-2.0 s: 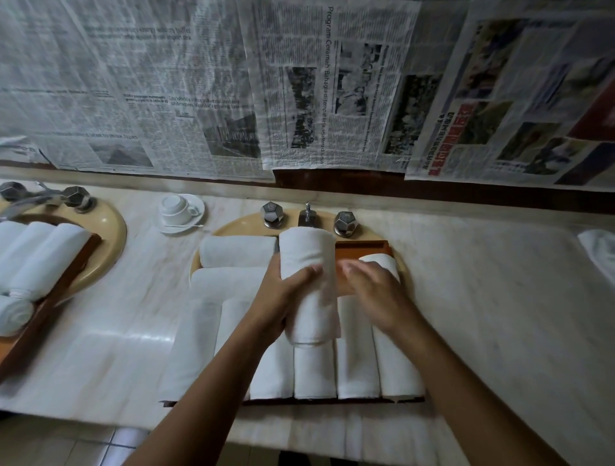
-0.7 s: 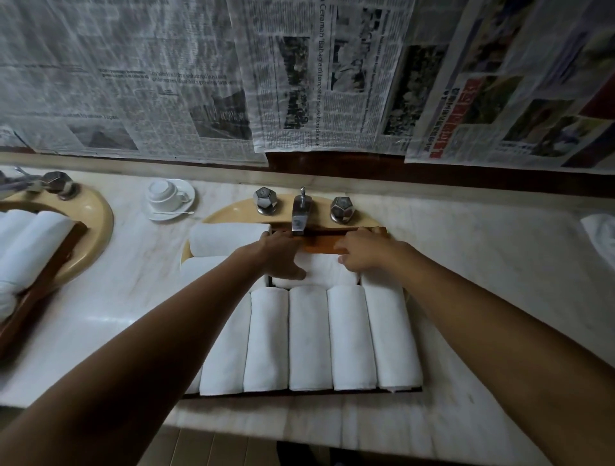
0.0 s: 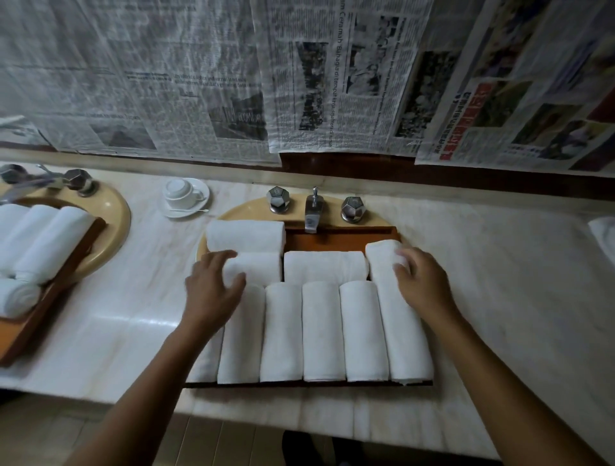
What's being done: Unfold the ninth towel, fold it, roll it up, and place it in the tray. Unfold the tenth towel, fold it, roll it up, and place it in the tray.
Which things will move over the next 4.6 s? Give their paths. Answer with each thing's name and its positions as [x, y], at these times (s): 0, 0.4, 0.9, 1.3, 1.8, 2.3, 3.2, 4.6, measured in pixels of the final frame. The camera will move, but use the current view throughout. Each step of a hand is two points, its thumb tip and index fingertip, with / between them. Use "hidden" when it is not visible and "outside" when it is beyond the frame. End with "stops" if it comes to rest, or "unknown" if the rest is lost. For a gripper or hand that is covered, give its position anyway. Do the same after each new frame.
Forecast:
wooden tray of rolled towels: [304, 304] [305, 307] [321, 318] [295, 309] stops
white hand towel with small label: [605, 236] [605, 236] [605, 236] [605, 236] [605, 236] [611, 261] [521, 414] [485, 428]
left hand: [241, 276]/[235, 256] [198, 308]/[201, 332] [221, 325]/[211, 315] [331, 318]/[331, 304] [550, 309]/[554, 303] [585, 322]/[602, 320] outside outside
right hand: [397, 263]/[396, 252] [418, 306]/[416, 314] [439, 330]/[434, 333] [491, 335]/[490, 325] outside outside outside outside

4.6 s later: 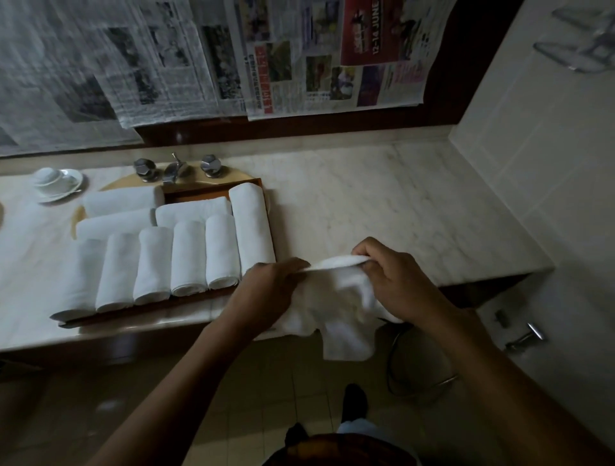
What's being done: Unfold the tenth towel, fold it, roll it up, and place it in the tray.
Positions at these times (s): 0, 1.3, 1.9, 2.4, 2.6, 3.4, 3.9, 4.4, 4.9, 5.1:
white hand towel with small label: [334, 303] [354, 307] [354, 239] [343, 230] [341, 227] [341, 220] [341, 224] [346, 230] [349, 225] [350, 222]
left hand: [298, 272]/[308, 265] [295, 284]/[290, 292] [293, 159]/[290, 162] [286, 142]/[281, 144] [285, 147]/[282, 148] [294, 163]/[284, 155] [300, 178]/[289, 169] [310, 207]/[298, 195] [314, 245]/[301, 229] [341, 250]/[328, 234]
right hand: [365, 259]/[359, 267] [428, 268]/[425, 266] [401, 154]/[406, 156] [373, 138]/[379, 142] [366, 140]/[373, 143] [360, 157]/[365, 150] [371, 173]/[376, 168] [384, 198]/[389, 188] [397, 227]/[399, 216] [379, 245]/[380, 225]

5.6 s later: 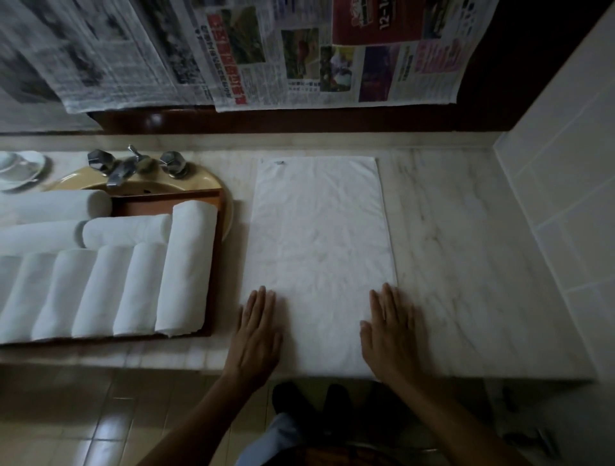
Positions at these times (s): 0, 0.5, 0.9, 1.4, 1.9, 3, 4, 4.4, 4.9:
white hand towel with small label: [320, 266] [315, 272] [316, 273] [321, 261] [321, 264] [305, 249] [289, 254] [292, 254] [294, 257]
left hand: [279, 328]/[270, 296] [291, 324]/[281, 289] [293, 324]/[282, 293] [358, 271]/[344, 252] [400, 270]/[385, 256] [299, 230]/[307, 241] [264, 252]/[259, 263] [265, 251]/[259, 262] [265, 263]/[259, 273]
right hand: [363, 324]/[375, 297] [338, 320]/[351, 286] [338, 315]/[351, 285] [375, 217]/[379, 200] [375, 168]/[379, 164] [293, 150]/[298, 153] [276, 167]/[285, 164] [287, 170]/[280, 169] [280, 202]/[278, 184]

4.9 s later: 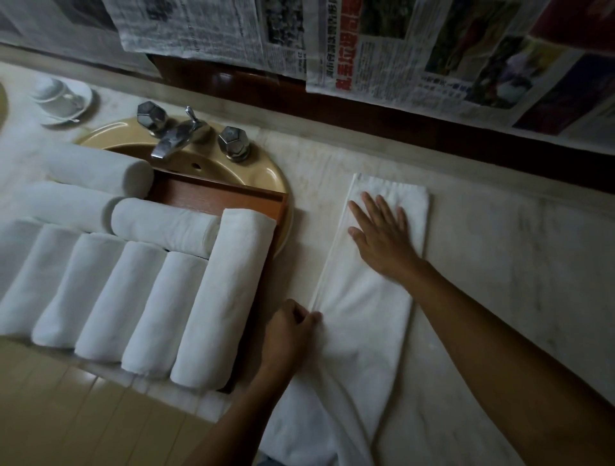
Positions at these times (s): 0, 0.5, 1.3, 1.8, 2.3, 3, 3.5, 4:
white hand towel with small label: [356, 312] [357, 324] [351, 304] [347, 311] [349, 312] [340, 311] [339, 325] [343, 333]
left hand: [318, 310]/[307, 321] [320, 312]/[312, 319] [304, 322]/[292, 337] [299, 317]/[288, 331] [295, 379]/[291, 380] [283, 369]/[281, 369] [278, 372]/[275, 372] [266, 396]/[265, 397]
right hand: [352, 228]/[355, 202] [337, 278]/[340, 246] [341, 242]/[345, 214] [338, 246]/[341, 217] [333, 280]/[329, 250] [332, 283]/[332, 250] outside [335, 404]/[357, 423]

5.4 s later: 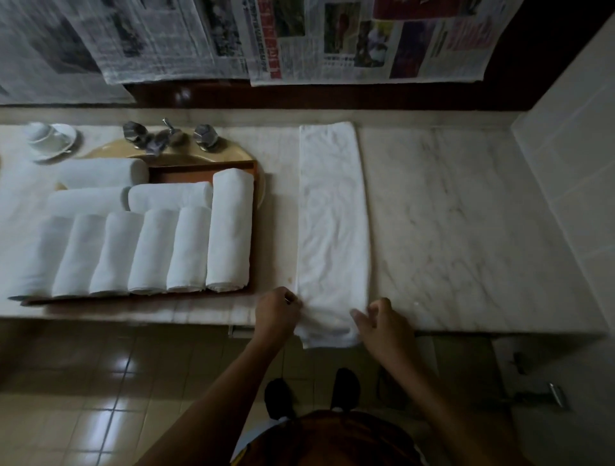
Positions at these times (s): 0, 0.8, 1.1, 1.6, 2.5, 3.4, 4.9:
left hand: [299, 301]/[298, 303] [299, 297]/[297, 299] [294, 302]/[292, 303] [294, 299]/[292, 306] [326, 287]/[322, 260] [335, 208]/[331, 188] [311, 202]/[302, 182]
right hand: [351, 312]/[370, 315] [366, 302]/[373, 298] [354, 306]/[377, 294] [359, 297]/[371, 297] [352, 249]/[343, 230] [349, 198]/[355, 183] [360, 202]/[368, 184]

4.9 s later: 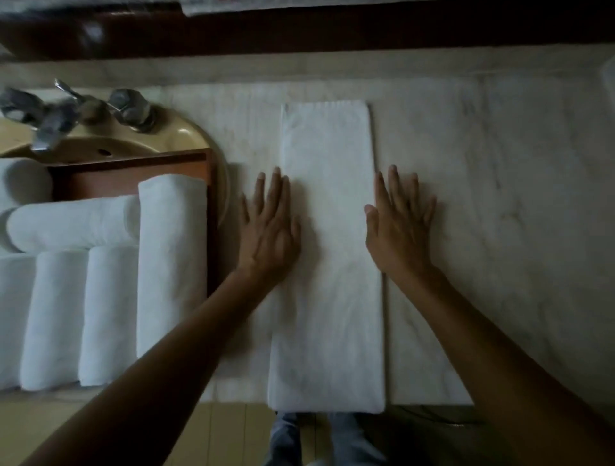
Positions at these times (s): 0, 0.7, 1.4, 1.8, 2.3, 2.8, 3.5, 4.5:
white hand towel with small label: [329, 252] [326, 248] [328, 251] [329, 247] [328, 240] [330, 211] [331, 221] [334, 237]
left hand: [296, 215]/[282, 180] [323, 290]/[317, 251] [321, 264]/[316, 228] [326, 312]/[315, 270] [318, 305]/[314, 263] [320, 254]/[311, 216] [299, 337]/[282, 336] [297, 392]/[292, 345]
right hand: [370, 209]/[382, 178] [342, 276]/[351, 242] [337, 263]/[344, 230] [341, 311]/[352, 273] [337, 284]/[342, 248] [347, 247]/[348, 210] [367, 340]/[380, 329] [365, 389]/[375, 340]

